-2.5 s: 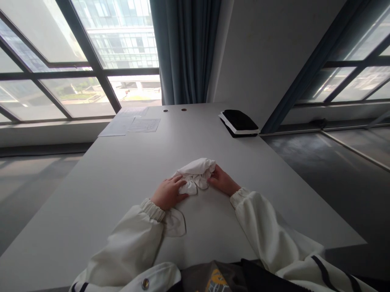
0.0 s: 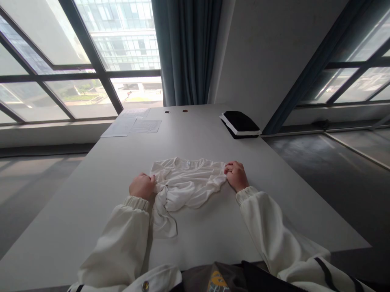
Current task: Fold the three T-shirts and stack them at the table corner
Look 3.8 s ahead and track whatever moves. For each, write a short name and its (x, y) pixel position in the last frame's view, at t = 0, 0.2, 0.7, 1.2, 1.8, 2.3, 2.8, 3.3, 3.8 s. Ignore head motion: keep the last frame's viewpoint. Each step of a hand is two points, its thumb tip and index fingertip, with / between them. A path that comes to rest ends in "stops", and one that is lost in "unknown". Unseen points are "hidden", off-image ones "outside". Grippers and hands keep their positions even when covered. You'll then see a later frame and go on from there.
left hand: (154, 176)/(152, 184) (160, 175)/(158, 178) (167, 178)/(165, 170) (144, 173)/(139, 169) (160, 174)/(159, 167) (158, 174)/(155, 167) (158, 174)/(155, 167) (155, 173)/(151, 168) (154, 173)/(150, 168)
right hand: (229, 171)/(225, 174) (226, 171)/(220, 172) (206, 181)/(201, 175) (223, 171)/(220, 171) (225, 169)/(226, 165) (226, 169)/(227, 168) (227, 171)/(225, 169) (248, 174)/(247, 173) (242, 170)/(242, 165)

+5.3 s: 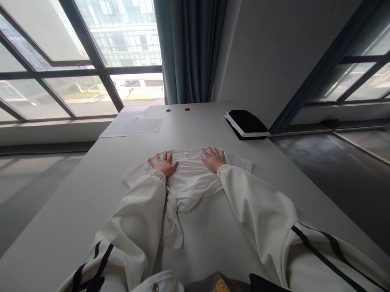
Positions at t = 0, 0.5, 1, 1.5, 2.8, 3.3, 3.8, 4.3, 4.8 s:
white T-shirt: (188, 181) (187, 178) (189, 178) (188, 177) (186, 172) (185, 171) (187, 172) (185, 171) (182, 167)
left hand: (178, 161)/(171, 153) (173, 158)/(174, 153) (178, 159)/(177, 155) (178, 151)/(175, 144) (168, 144)/(164, 140) (147, 163)/(146, 156) (146, 161)/(142, 155) (144, 159)/(137, 155) (143, 154)/(136, 150)
right hand: (202, 158)/(203, 150) (201, 154)/(202, 146) (203, 153)/(202, 147) (201, 152)/(202, 145) (199, 146)/(200, 140) (200, 147)/(200, 140) (218, 152)/(217, 147) (220, 155)/(225, 149) (217, 149)/(222, 144)

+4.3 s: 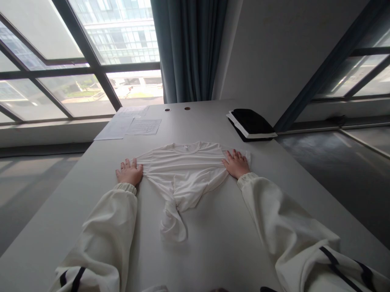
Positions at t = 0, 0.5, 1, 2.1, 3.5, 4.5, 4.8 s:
white T-shirt: (185, 176) (182, 171) (182, 166) (182, 168) (189, 195) (187, 203) (188, 197)
left hand: (141, 164)/(134, 159) (140, 158)/(133, 153) (137, 157)/(131, 151) (174, 212)/(175, 201) (140, 242)/(144, 229) (131, 231)/(128, 235) (149, 213)/(155, 200)
right hand: (223, 159)/(228, 151) (219, 152)/(224, 145) (222, 150)/(221, 145) (194, 202)/(186, 197) (254, 230)/(261, 243) (258, 241)/(260, 250) (241, 226)/(230, 216)

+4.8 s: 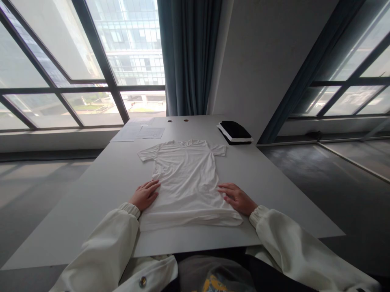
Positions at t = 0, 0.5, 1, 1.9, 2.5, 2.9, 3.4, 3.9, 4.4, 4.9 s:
left hand: (157, 193)/(161, 185) (146, 195)/(147, 192) (148, 191)/(152, 187) (175, 161)/(172, 156) (177, 152)/(174, 147) (177, 147)/(174, 143) (176, 145)/(172, 142) (172, 145)/(169, 141) (174, 146)/(169, 142) (152, 151)/(149, 147)
right hand: (224, 197)/(218, 192) (226, 213)/(221, 200) (224, 191)/(218, 183) (195, 165)/(195, 157) (198, 153)/(198, 150) (197, 148)/(198, 143) (197, 146)/(198, 142) (206, 145)/(209, 141) (212, 145)/(214, 141) (212, 145)/(214, 141)

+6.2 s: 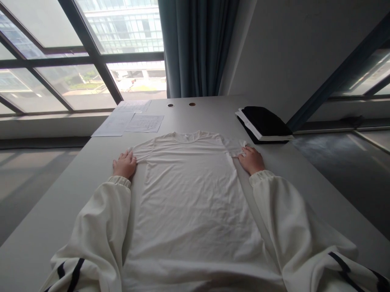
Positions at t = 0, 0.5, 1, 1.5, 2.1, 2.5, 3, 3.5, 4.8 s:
left hand: (134, 158)/(133, 151) (135, 157)/(129, 149) (136, 156)/(131, 147) (138, 157)/(136, 151) (136, 157)/(134, 149) (154, 153)/(154, 140) (159, 158)/(159, 152) (160, 152)/(159, 157) (172, 148)/(169, 149)
right hand: (240, 155)/(241, 148) (241, 148)/(242, 135) (217, 159)/(210, 146) (212, 167)/(208, 154) stops

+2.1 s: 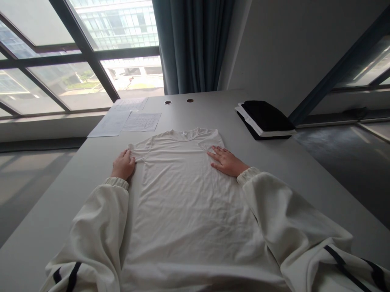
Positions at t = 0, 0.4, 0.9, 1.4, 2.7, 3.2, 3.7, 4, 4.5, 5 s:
left hand: (133, 157)/(131, 149) (151, 152)/(151, 139) (157, 158)/(157, 151) (157, 152)/(157, 156) (170, 146)/(167, 148) (164, 147)/(164, 143) (166, 146)/(159, 139) (165, 146)/(158, 139) (167, 144)/(160, 139) (176, 139)/(174, 133)
right hand: (211, 164)/(207, 152) (212, 163)/(207, 152) (212, 163)/(207, 153) (212, 163)/(207, 152) (211, 163)/(207, 153) (212, 163)/(207, 153) (216, 152)/(213, 145) (211, 142)/(212, 135) (210, 143)/(213, 134) (202, 141)/(202, 133)

